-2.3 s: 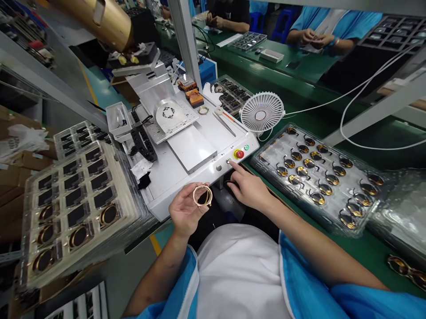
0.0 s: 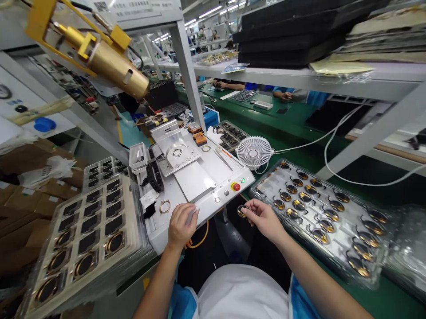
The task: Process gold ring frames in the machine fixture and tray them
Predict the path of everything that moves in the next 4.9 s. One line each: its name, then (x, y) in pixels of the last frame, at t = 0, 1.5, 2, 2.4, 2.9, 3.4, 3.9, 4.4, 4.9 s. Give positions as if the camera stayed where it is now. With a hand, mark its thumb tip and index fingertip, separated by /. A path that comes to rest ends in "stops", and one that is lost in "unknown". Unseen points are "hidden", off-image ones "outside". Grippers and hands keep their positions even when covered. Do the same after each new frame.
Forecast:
round black watch display with flex cable: (242, 211) (222, 225) (201, 216) (200, 216) (203, 218) (202, 220) (204, 218) (234, 181) (226, 175)
left hand: (195, 211)/(196, 208) (220, 228)/(221, 216) (208, 222)/(200, 207) (208, 224)/(198, 207) (209, 225)/(201, 210) (209, 225)/(201, 211) (210, 228)/(202, 212) (173, 220)/(162, 209) (166, 215)/(157, 203)
right hand: (239, 207)/(244, 211) (221, 226)/(223, 225) (214, 194)/(217, 192) (203, 204)/(213, 205) (202, 221)/(208, 222) (201, 221)/(209, 219) (202, 216)/(212, 219) (235, 181)/(233, 179) (240, 203)/(239, 201)

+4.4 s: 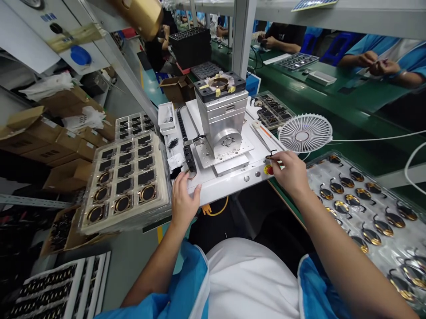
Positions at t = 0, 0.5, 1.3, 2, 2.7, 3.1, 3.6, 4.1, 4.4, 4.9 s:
round black watch display with flex cable: (272, 161) (263, 154) stops
gold ring frame: (219, 82) (219, 82) (219, 82) (220, 58) (273, 110) (266, 138) (164, 162) hidden hidden hidden
left hand: (199, 185)/(190, 173) (192, 179)/(184, 166) (208, 138)/(194, 113) (224, 76)/(222, 25) (261, 140)/(295, 80) (262, 163)/(284, 130) (172, 165)/(163, 155) (182, 169)/(180, 163) (182, 168)/(180, 161) (164, 135)/(162, 135)
right hand: (273, 162)/(269, 159) (275, 186)/(273, 184) (253, 227)/(252, 229) stops

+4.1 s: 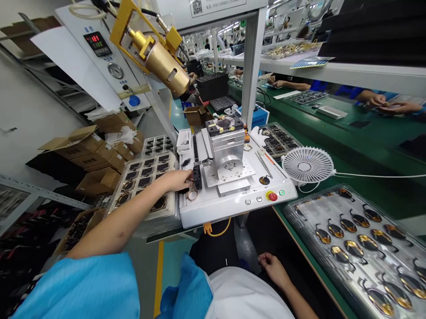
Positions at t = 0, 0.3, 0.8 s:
left hand: (190, 185)/(189, 180) (190, 185)/(189, 178) (180, 155)/(178, 155)

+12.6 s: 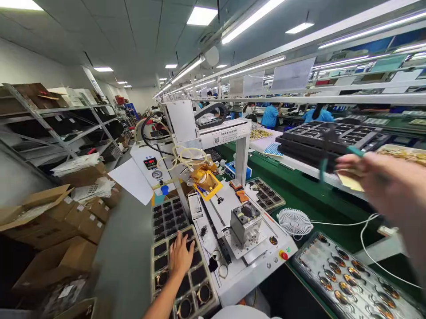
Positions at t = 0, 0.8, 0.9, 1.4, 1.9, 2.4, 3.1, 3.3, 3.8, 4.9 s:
green-handled pliers: hidden (214, 183) (211, 184) (206, 181) (208, 184) (209, 186) (212, 184) (213, 186) (264, 252) (295, 282)
glue syringe with yellow cap: (197, 175) (197, 175) (197, 175) (197, 175) (197, 175) (197, 175) (197, 175) (197, 175) (206, 174) (208, 172)
left hand: (191, 242)/(186, 235) (191, 241)/(187, 235) (191, 241)/(187, 235) (191, 241)/(187, 235) (191, 241)/(187, 235) (192, 242)/(187, 236) (193, 240)/(188, 234) (193, 240)/(188, 235) (207, 182)/(197, 167) (207, 174)/(203, 163)

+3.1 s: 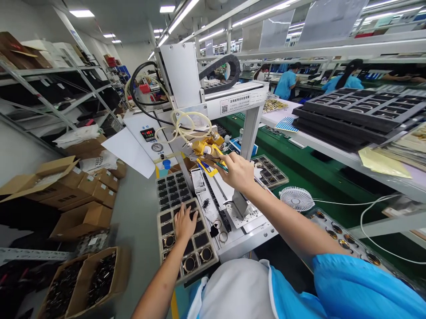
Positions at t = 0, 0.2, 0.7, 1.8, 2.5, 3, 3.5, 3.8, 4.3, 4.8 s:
green-handled pliers: (216, 161) (217, 163) (267, 230) (292, 253) (298, 258) (290, 257) (282, 257) (278, 256) (274, 256) (274, 256)
glue syringe with yellow cap: (200, 147) (200, 147) (210, 150) (211, 147) (217, 146) (191, 152) (249, 192) (244, 200) hidden hidden
left hand: (195, 212)/(190, 207) (195, 213)/(190, 208) (211, 159)/(199, 141) (211, 150)/(206, 137) (215, 144)/(206, 132) (188, 149)/(182, 131) (251, 200)/(248, 188) (243, 203)/(242, 195) (246, 205)/(244, 198) (243, 204)/(241, 195)
right hand: (218, 167)/(221, 158) (218, 168)/(222, 159) (272, 237)/(263, 226) (298, 260)/(290, 252) (304, 267)/(295, 258) unknown

